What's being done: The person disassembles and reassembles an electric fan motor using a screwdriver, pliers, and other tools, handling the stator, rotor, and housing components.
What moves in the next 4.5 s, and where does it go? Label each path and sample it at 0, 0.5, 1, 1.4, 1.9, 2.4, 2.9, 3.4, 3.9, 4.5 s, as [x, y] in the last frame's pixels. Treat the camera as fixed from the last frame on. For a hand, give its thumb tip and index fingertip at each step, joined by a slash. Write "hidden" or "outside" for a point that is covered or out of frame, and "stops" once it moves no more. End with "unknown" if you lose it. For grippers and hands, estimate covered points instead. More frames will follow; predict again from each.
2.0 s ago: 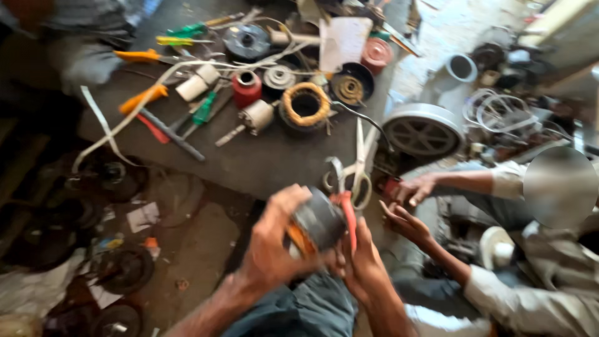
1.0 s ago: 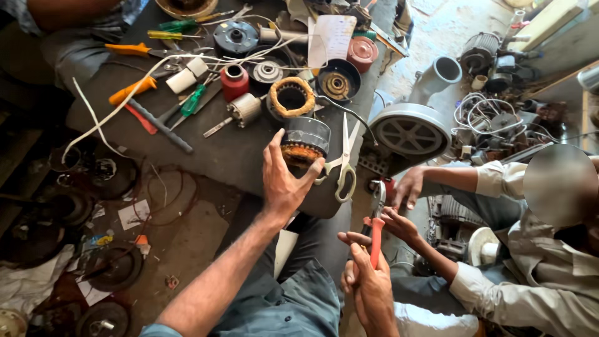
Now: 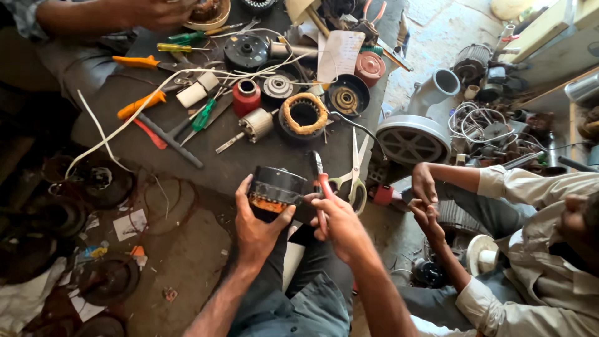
black motor housing with copper windings: [276, 192] [273, 193] [272, 197] [283, 190] [327, 169] [319, 168] [351, 165] [345, 178] [340, 160] [337, 167]
red-handled pliers: [324, 184] [322, 178] [301, 164] [342, 207] [343, 278] [340, 261] [376, 236] [372, 187] [364, 160] [366, 175]
large green-handled screwdriver with yellow sleeve: [206, 34] [206, 34] [206, 34] [206, 34] [206, 34] [206, 34] [206, 34] [219, 10] [195, 22] [297, 204]
stator with yellow wound ring: [303, 117] [303, 117] [295, 106] [303, 101] stops
white electrical cable: [150, 96] [150, 96] [150, 96] [150, 96] [150, 96] [150, 96] [150, 96] [150, 96] [200, 69] [184, 200]
left hand: [293, 208]/[250, 177] [289, 213]/[247, 175] [288, 217]/[246, 183] [300, 206]/[258, 173] [345, 191]/[302, 151] [329, 189]/[293, 153] [340, 188]/[332, 157] [212, 20]/[197, 1] [193, 12]/[176, 4] [327, 217]/[322, 193]
right hand: [315, 199]/[306, 194] [321, 204]/[310, 198] [311, 187]/[309, 183] [343, 243]/[331, 223] [335, 313]/[330, 290] [336, 293]/[329, 275] [345, 237]/[358, 217] [346, 197]/[371, 183] [346, 175]/[364, 158] [348, 190]/[367, 172]

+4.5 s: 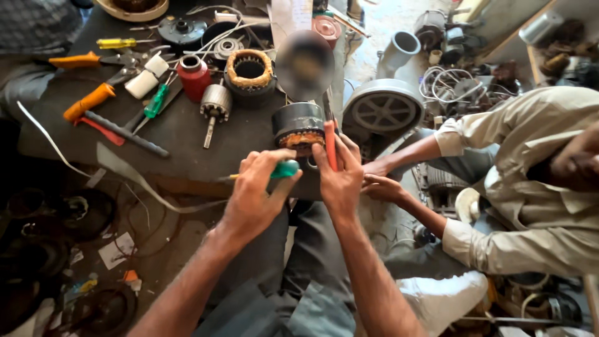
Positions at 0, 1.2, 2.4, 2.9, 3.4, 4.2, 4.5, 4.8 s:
black motor housing with copper windings: [299, 127] [285, 126] [297, 134] [287, 137] [291, 124] [306, 133] stops
red-handled pliers: [329, 129] [307, 266] [309, 264] [327, 267] [336, 177] [312, 261] [316, 265] [314, 250]
large green-handled screwdriver with yellow sleeve: [267, 172] [274, 106] [284, 125] [273, 146] [272, 139] [307, 186] [313, 190] [253, 183]
white electrical cable: [140, 183] [104, 168] hidden hidden hidden hidden hidden hidden
left hand: [296, 172]/[286, 149] [292, 142]/[283, 97] [315, 143]/[313, 116] [306, 154]/[305, 135] [300, 143]/[297, 116] [333, 202]/[317, 193] [339, 205]/[318, 194] [279, 167]/[246, 150]
right hand: [315, 147]/[330, 126] [317, 296]/[307, 267] [320, 291]/[301, 265] [323, 284]/[320, 257] [318, 197]/[321, 177] [295, 272]/[293, 265] [296, 279]/[296, 267] [297, 276]/[298, 263]

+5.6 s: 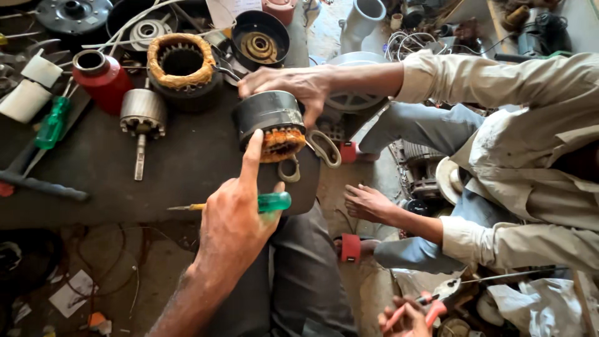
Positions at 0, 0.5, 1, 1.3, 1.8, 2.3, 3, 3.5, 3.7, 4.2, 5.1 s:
red-handled pliers: [431, 304] [318, 305] [325, 297] [361, 288] [371, 294] [383, 310] [333, 336] [377, 314] [390, 307] [374, 316] [350, 304]
large green-handled screwdriver with yellow sleeve: [239, 204] [324, 225] [292, 204] [282, 193] [296, 191] [298, 195] [285, 200] [265, 223] [271, 212] [267, 196] [279, 205]
left hand: [283, 189]/[254, 129] [393, 251]/[347, 253] [347, 236]/[306, 229] [333, 212]/[313, 206] [332, 223]/[325, 209] [333, 230]/[323, 215] [327, 236]/[317, 221] [302, 270]/[289, 252] [309, 264]/[294, 243] [315, 216]/[292, 219] [320, 244]/[306, 227]
right hand: [405, 303]/[409, 293] [304, 322]/[300, 309] [302, 317]/[300, 293] [370, 284]/[355, 261] [353, 290]/[360, 269] [328, 286]/[363, 288] [356, 304]/[373, 284] [386, 297]/[376, 307] [372, 290]/[377, 293] [330, 291]/[366, 277] [309, 286]/[338, 285]

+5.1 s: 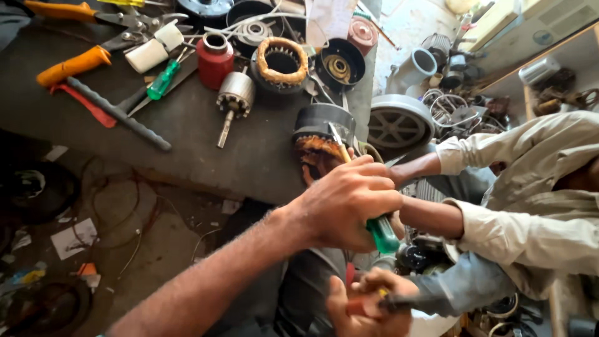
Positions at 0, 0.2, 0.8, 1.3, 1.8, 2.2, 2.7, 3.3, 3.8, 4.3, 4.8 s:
black motor housing with copper windings: [324, 132] [324, 132] [324, 132] [339, 128] [354, 125] [331, 120] [320, 126] stops
red-handled pliers: [374, 304] [378, 319] [368, 315] [344, 295] [336, 283] [330, 283] [331, 296] [325, 301] [326, 298] [395, 304] [392, 303]
large green-handled screwdriver with yellow sleeve: [362, 192] [368, 200] [372, 193] [322, 100] [315, 121] [287, 121] [360, 193] [363, 212] [368, 195] [380, 188] [346, 164]
left hand: [390, 232]/[386, 214] [384, 249]/[389, 228] [400, 239]/[405, 216] [326, 144]/[363, 104] [353, 145]/[354, 90] [327, 154]/[328, 86] [386, 229]/[395, 212] [379, 261]/[373, 239] [390, 240]/[387, 216] [411, 230]/[401, 204] [379, 200]/[376, 186]
right hand: [337, 280]/[365, 285] [341, 289]/[372, 287] [337, 299]/[368, 296] [319, 299]/[346, 291] [308, 294]/[334, 286] [301, 296]/[328, 282] [315, 287]/[335, 276] [315, 280]/[332, 262] [297, 308]/[330, 290] [356, 283]/[395, 276] [354, 278]/[389, 275]

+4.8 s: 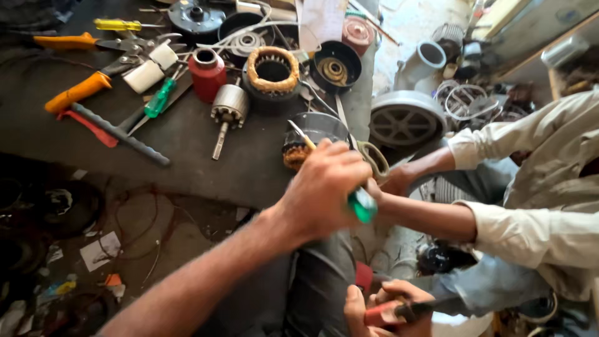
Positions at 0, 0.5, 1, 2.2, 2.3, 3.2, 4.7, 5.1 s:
red-handled pliers: [395, 312] [387, 303] [428, 314] [373, 275] [399, 325] [404, 336] [375, 314] [379, 316]
large green-handled screwdriver with yellow sleeve: [331, 172] [368, 199] [375, 175] [356, 192] [354, 193] [376, 217] [362, 197] [371, 195]
left hand: [367, 207]/[362, 194] [408, 251]/[393, 221] [418, 207]/[398, 189] [391, 238]/[385, 218] [388, 237]/[374, 223] [405, 266]/[399, 246] [387, 248]/[390, 218] [402, 238]/[397, 214]
right hand: [355, 287]/[391, 282] [344, 294]/[380, 285] [361, 286]/[399, 279] [346, 277]/[377, 270] [348, 279]/[386, 278] [356, 165]/[347, 169] [366, 255]/[363, 247] [386, 276]/[393, 267]

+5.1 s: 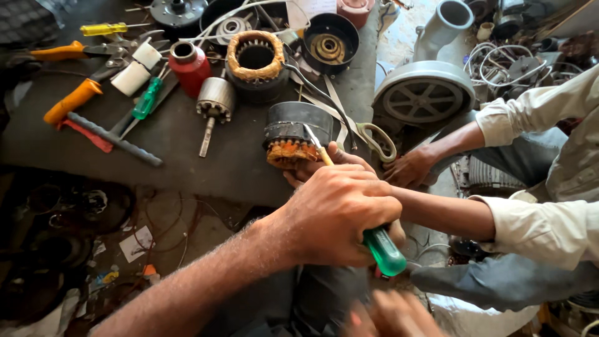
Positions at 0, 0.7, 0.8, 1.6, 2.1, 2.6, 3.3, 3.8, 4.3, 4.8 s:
red-handled pliers: [386, 328] [396, 331] [401, 330] [384, 315] [367, 300] [351, 281] [358, 319] [347, 316] [363, 314] [377, 311]
large green-handled screwdriver with yellow sleeve: [353, 201] [337, 217] [333, 216] [338, 214] [333, 220] [311, 191] [201, 287] [194, 278] [306, 266] [337, 227]
left hand: [388, 249]/[380, 223] [360, 277]/[353, 246] [360, 276]/[351, 244] [365, 262]/[351, 236] [361, 258]/[348, 237] [337, 243]/[327, 229] [347, 325]/[318, 316] [346, 324]/[311, 314] [380, 301]/[343, 294] [360, 286]/[362, 258]
right hand: [388, 286]/[398, 276] [389, 297]/[386, 306] [392, 300]/[388, 316] [378, 302]/[376, 299] [342, 288]/[365, 281] [324, 285]/[356, 281] [335, 148]/[315, 161] [316, 144]/[287, 162] [336, 141]/[309, 155] [340, 288]/[365, 285]

